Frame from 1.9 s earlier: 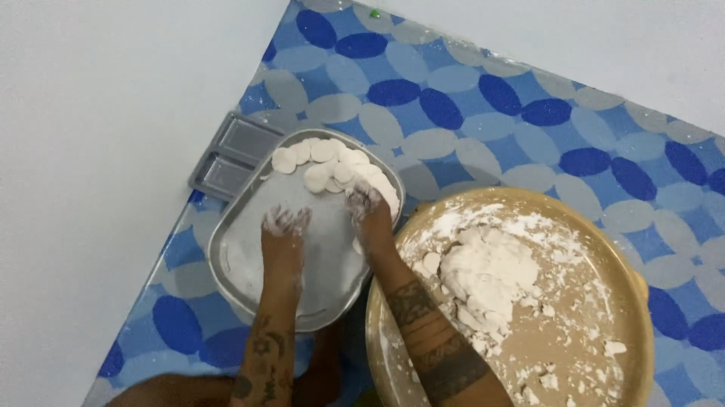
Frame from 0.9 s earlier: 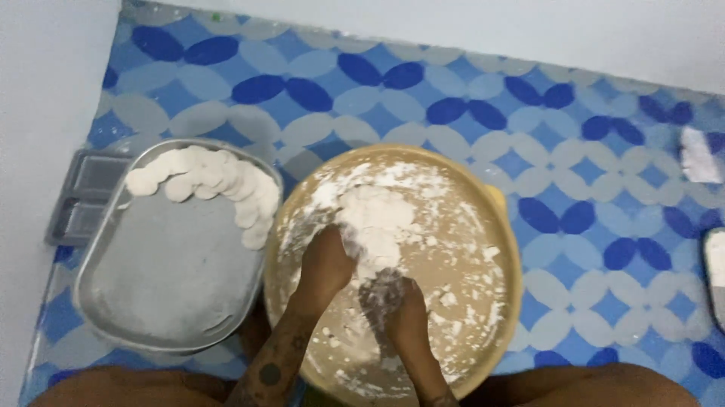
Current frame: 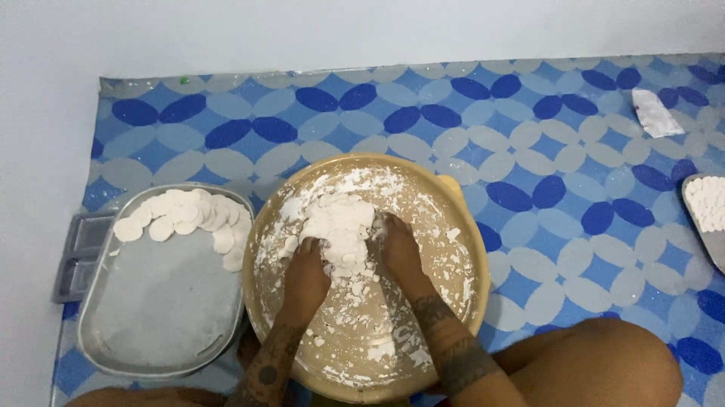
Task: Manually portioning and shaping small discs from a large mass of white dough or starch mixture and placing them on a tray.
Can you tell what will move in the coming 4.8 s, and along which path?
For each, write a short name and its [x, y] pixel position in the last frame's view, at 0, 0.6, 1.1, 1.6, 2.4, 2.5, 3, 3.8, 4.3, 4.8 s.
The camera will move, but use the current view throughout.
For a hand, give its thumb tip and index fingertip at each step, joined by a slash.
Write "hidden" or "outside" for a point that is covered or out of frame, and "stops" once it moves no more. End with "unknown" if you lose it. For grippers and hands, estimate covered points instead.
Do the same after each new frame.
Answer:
small white dough piece: hidden hidden [393, 269] [388, 274] [373, 270] [370, 273] [372, 288] [382, 260] [373, 268] [353, 273]
left hand: [322, 272]/[321, 241] [329, 267]/[318, 242] [347, 294]/[330, 253] [346, 317]/[338, 271] [351, 296]/[356, 269] [345, 294]/[365, 264] [357, 293]/[356, 256] [273, 276]/[270, 253] [298, 251]/[297, 253] [331, 294]/[327, 262]
right hand: [381, 243]/[383, 220] [361, 283]/[371, 261] [403, 250]/[389, 257] [396, 261]/[377, 250] [382, 253]/[360, 246] [376, 250]/[354, 244] [377, 257]/[370, 259] [382, 261]/[373, 258] [372, 266]/[365, 262] [364, 288]/[370, 273]

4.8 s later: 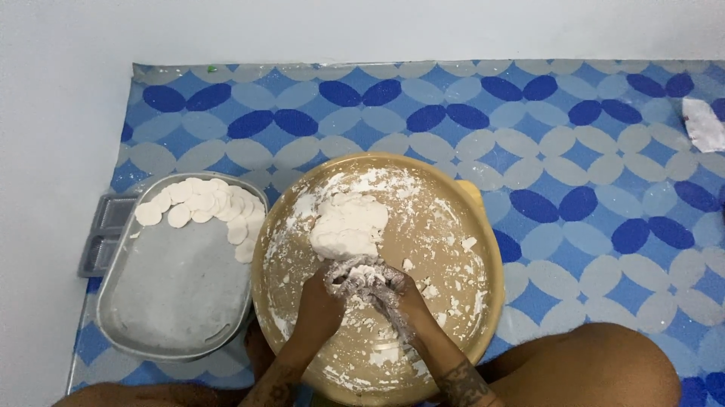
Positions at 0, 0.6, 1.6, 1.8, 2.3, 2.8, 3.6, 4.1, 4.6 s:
small white dough piece: [365, 276] [389, 277] [374, 282] [376, 276] [370, 280] [369, 291] [376, 293] [382, 282] [380, 278]
left hand: [340, 297]/[338, 263] [332, 290]/[336, 257] [346, 306]/[358, 274] [357, 302]/[367, 279] [360, 309]/[360, 272] [338, 309]/[363, 270] [351, 308]/[376, 275] [372, 302]/[378, 267] [365, 293]/[372, 263]
right hand: [375, 292]/[382, 276] [379, 296]/[378, 253] [375, 299]/[375, 282] [384, 288]/[379, 280] [379, 303]/[399, 274] [379, 306]/[385, 279] [385, 296]/[398, 282] [377, 289]/[376, 284] [387, 300]/[390, 281]

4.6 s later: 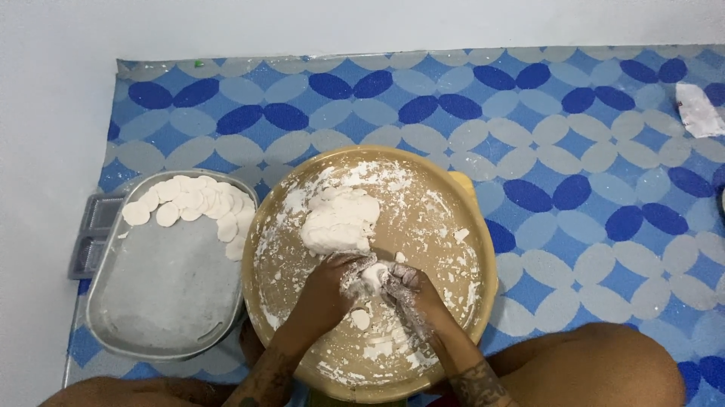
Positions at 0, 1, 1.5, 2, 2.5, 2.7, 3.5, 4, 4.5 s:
small white dough piece: [375, 275] [354, 262] [304, 233] [337, 254] [370, 275] [370, 274] [374, 278] [360, 285] hidden
left hand: [360, 290]/[367, 260] [362, 271]/[357, 261] [319, 234]/[310, 226] [317, 252]/[319, 245] [361, 295]/[365, 264] [369, 290]/[373, 259] [357, 294]/[372, 270] [354, 299]/[359, 267] [349, 303]/[350, 291]
right hand: [382, 296]/[386, 277] [388, 288]/[388, 266] outside/[324, 388] unknown

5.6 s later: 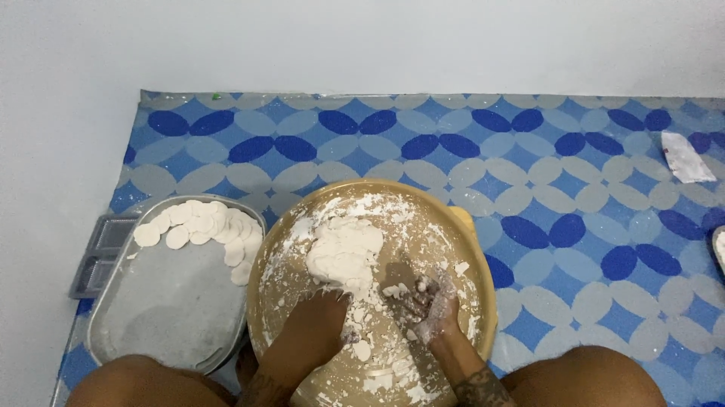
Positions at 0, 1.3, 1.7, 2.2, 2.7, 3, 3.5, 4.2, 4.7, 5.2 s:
small white dough piece: hidden [377, 296] [378, 296] [375, 298] [377, 298] [379, 300] [376, 307] [378, 310] [374, 313] [379, 305]
left hand: [342, 329]/[345, 304] [365, 316]/[371, 282] [357, 312]/[370, 287] [365, 316]/[373, 288] [354, 322]/[366, 289] [367, 320]/[373, 285] [373, 323]/[372, 294] [370, 323]/[382, 298] [377, 329]/[377, 298] [360, 326]/[367, 297]
right hand: [439, 270]/[416, 263] [391, 307]/[388, 299] [384, 315]/[396, 290] [386, 307]/[380, 299] [384, 308]/[378, 297] [379, 309]/[374, 304] [378, 317]/[370, 311] [380, 316]/[376, 315] [379, 316]/[376, 314] [381, 311]/[374, 306]

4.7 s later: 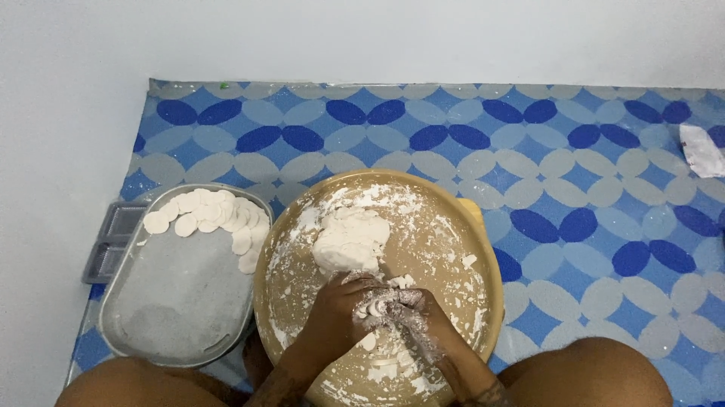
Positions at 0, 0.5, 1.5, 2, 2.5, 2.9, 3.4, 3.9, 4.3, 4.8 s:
small white dough piece: [378, 306] [384, 299] [379, 304] [380, 307] [379, 305] [377, 303] [379, 295] [377, 292] stops
left hand: [382, 323]/[382, 292] [364, 320]/[372, 291] [374, 323]/[384, 286] [377, 319]/[386, 293] [376, 325]/[389, 288] [374, 321]/[386, 291] [370, 317]/[379, 279] [360, 298]/[364, 288] [367, 292]/[369, 286] [361, 297]/[354, 287]
right hand: [384, 310]/[380, 308] [386, 305]/[379, 300] [387, 311]/[382, 303] [383, 312]/[375, 306] [385, 306]/[378, 302] [380, 313]/[378, 302] [387, 301]/[388, 296] [383, 308]/[385, 297] [381, 301]/[379, 292] [378, 305]/[385, 277]

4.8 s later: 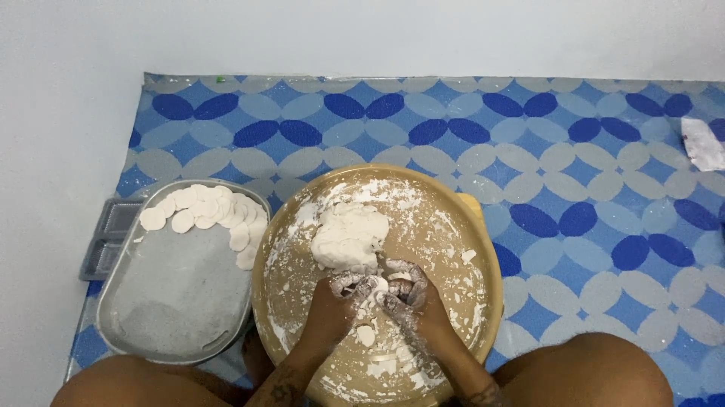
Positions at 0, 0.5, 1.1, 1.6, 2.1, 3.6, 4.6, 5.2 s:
small white dough piece: [378, 286] [381, 283] [382, 281] [380, 285] [381, 284] [391, 275] [385, 280] [383, 282]
left hand: [361, 295]/[354, 285] [357, 304]/[365, 273] [366, 300]/[368, 273] [371, 299]/[372, 278] [370, 296]/[371, 277] [365, 295]/[368, 278] [366, 287]/[348, 278] [364, 289]/[352, 277]
right hand: [379, 304]/[386, 275] [385, 302]/[384, 288] [382, 301]/[383, 277] [379, 299]/[379, 278] [389, 299]/[391, 288] [399, 286]/[392, 275] [384, 302]/[384, 290] [389, 303]/[408, 284]

